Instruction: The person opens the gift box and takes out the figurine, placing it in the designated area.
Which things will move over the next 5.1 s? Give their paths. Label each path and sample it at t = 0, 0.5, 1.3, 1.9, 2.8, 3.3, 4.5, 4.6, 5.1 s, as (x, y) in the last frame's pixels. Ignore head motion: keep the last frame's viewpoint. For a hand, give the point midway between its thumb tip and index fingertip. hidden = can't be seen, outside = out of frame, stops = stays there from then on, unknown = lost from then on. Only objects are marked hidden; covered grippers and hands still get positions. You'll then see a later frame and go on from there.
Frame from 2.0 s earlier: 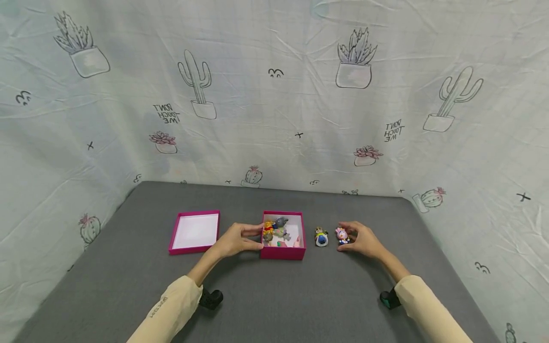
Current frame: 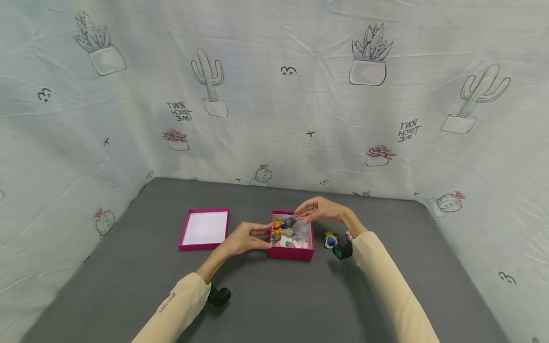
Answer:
yellow-green figurine with brown head: (277, 238) (277, 238) (278, 237) (280, 237) (284, 232) (284, 234) (292, 219) (294, 219) (309, 217)
right hand: (296, 220) (279, 228) (274, 241) (274, 242) (279, 229) (277, 236) (285, 221) (287, 220) (302, 219)

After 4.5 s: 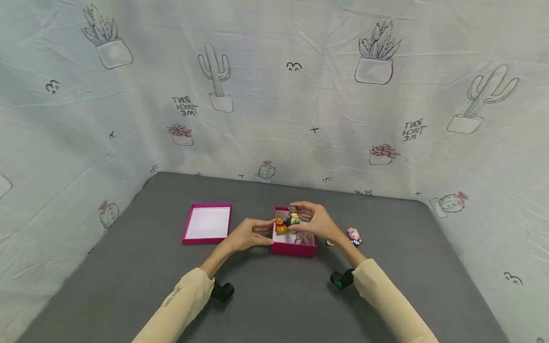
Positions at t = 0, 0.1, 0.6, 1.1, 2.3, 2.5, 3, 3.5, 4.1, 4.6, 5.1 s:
yellow-green figurine with brown head: (294, 216) (296, 216) (312, 216) (334, 214) (382, 221) (386, 224) (379, 232) (372, 234) (375, 238) stops
right hand: (288, 218) (290, 218) (304, 217) (327, 215) (378, 221) (381, 225) (374, 232) (367, 236) (369, 239) (372, 241) (376, 221)

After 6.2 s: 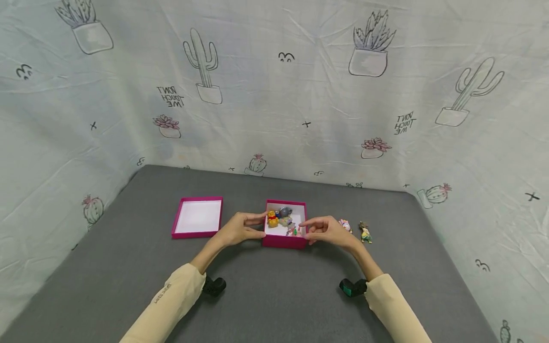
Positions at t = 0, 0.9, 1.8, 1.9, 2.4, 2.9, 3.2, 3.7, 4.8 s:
pink and green figurine: (293, 231) (295, 231) (296, 230) (296, 231) (297, 230) (297, 227) (296, 227) (298, 220) (309, 218)
right hand: (302, 233) (292, 235) (291, 234) (291, 233) (290, 234) (290, 233) (290, 230) (295, 222) (306, 218)

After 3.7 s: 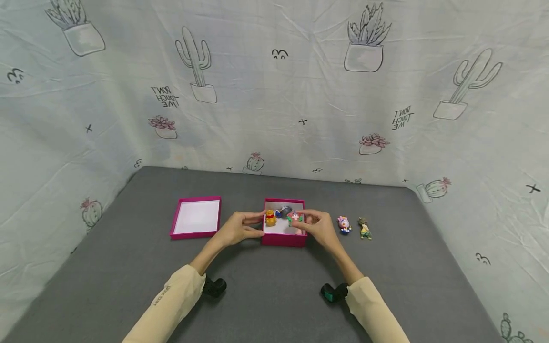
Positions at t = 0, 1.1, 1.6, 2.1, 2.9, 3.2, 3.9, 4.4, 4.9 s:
pink and green figurine: (295, 218) (306, 216) (333, 216) (367, 219) (385, 225) (383, 227) (382, 231) stops
right hand: (292, 220) (303, 215) (329, 217) (363, 219) (383, 226) (381, 227) (377, 232) (380, 219) (347, 215)

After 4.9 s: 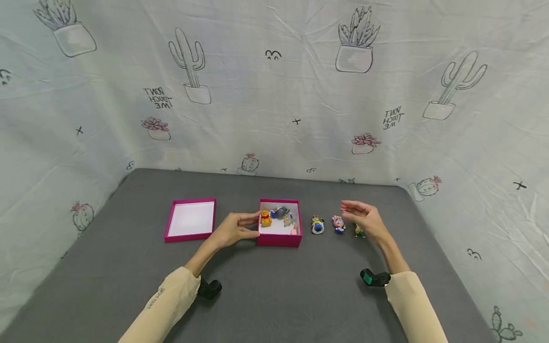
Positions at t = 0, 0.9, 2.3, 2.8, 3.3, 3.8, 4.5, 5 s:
pink rabbit figurine in red: (293, 230) (293, 230) hidden hidden (275, 230) stops
right hand: (342, 212) (298, 222) (273, 233) (270, 233) (270, 229) (272, 227) (272, 232) (272, 233)

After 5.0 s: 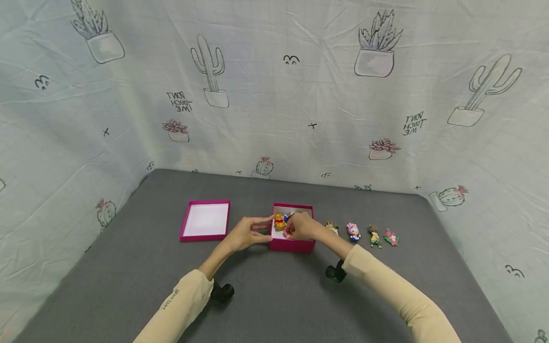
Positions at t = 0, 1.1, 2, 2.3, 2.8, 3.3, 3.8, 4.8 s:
pink rabbit figurine in red: (288, 233) (290, 232) (297, 221) (296, 221) (300, 221) (313, 221) (319, 234) (341, 264)
right hand: (285, 238) (290, 237) (292, 221) (293, 222) (296, 223) (309, 223) (317, 235) (337, 267)

